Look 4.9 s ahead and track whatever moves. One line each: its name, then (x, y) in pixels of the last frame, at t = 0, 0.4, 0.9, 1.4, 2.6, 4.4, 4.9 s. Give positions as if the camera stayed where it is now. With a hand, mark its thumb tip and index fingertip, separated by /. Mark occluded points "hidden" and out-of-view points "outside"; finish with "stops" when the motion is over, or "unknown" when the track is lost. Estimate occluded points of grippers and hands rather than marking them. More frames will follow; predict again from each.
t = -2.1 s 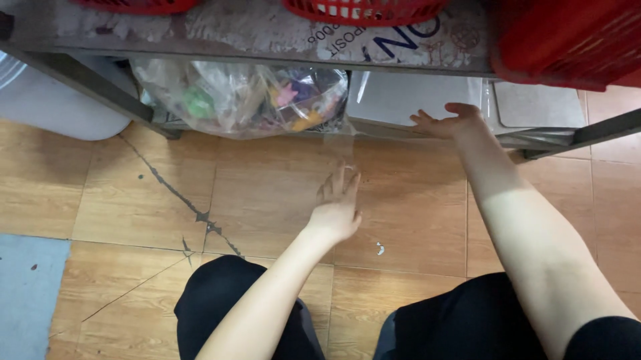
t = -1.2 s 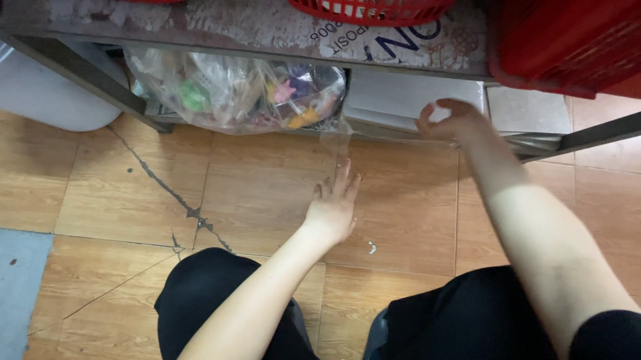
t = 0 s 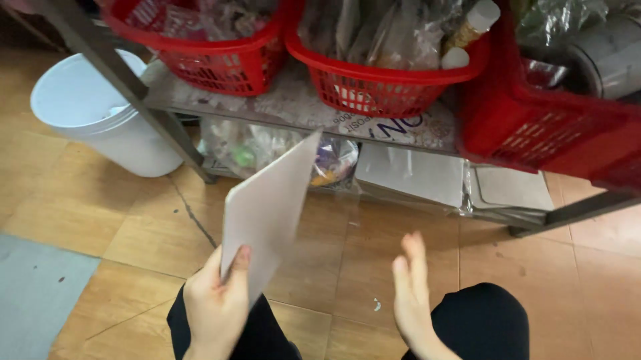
white square cake board: (268, 212) (307, 193) (80, 120) outside hidden hidden hidden
large clear plastic bag of toys: (262, 152) (262, 152) (262, 152) (262, 152) (262, 152) (278, 147) (266, 171)
left hand: (245, 250)/(242, 241) (271, 279)/(257, 265) outside unknown
right hand: (400, 263)/(406, 238) (358, 226)/(367, 197) (388, 161)/(396, 114) outside outside unknown

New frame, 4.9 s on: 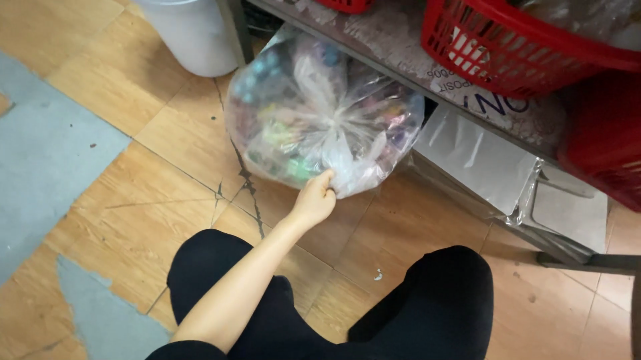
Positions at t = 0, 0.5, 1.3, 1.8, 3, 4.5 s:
large clear plastic bag of toys: (322, 115) (306, 175) (301, 188) (317, 191) (308, 194) (296, 193)
small clear bag of dolls: hidden hidden hidden (271, 202) (271, 202) (365, 188)
left hand: (327, 190)/(335, 179) (304, 253)/(317, 242) (278, 204)/(281, 190) (212, 194)/(206, 182) (220, 147)/(224, 149) (236, 187)/(238, 182)

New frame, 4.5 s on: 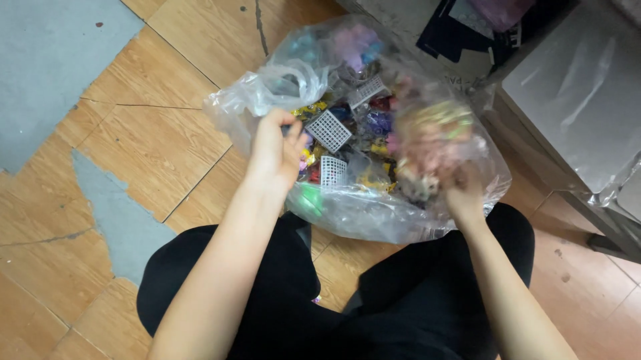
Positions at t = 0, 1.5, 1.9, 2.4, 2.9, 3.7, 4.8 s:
small clear bag of dolls: (436, 140) (409, 158) (385, 165) (372, 162) (382, 174) (388, 189) outside
left hand: (289, 116)/(288, 109) (369, 158)/(367, 128) (358, 152)/(365, 132) (371, 147)/(368, 148) (379, 168)/(375, 174) (377, 177)/(403, 177) outside
right hand: (440, 168)/(444, 174) (423, 199)/(471, 168) (453, 185)/(442, 172) (418, 174)/(416, 164) (401, 174)/(408, 159) (422, 193)/(430, 192) outside

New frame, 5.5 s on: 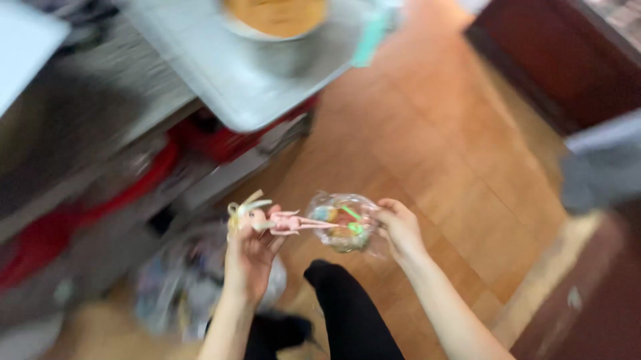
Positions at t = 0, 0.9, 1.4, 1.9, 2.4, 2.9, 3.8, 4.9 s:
white square cake board: (22, 45) (22, 45) (22, 45) (22, 45) (22, 45) outside outside hidden
small clear bag of dolls: (346, 222) (295, 326) (207, 278) (222, 271) stops
small blonde doll: (278, 221) outside outside outside outside outside outside hidden
left hand: (245, 225)/(260, 219) outside outside outside outside outside outside outside/(196, 356)
right hand: (376, 212)/(378, 202) (245, 348)/(231, 344) (165, 344)/(160, 336) (136, 349)/(134, 346) (116, 74)/(109, 81) (111, 29)/(108, 37) (65, 10)/(64, 9) (257, 290)/(254, 280)

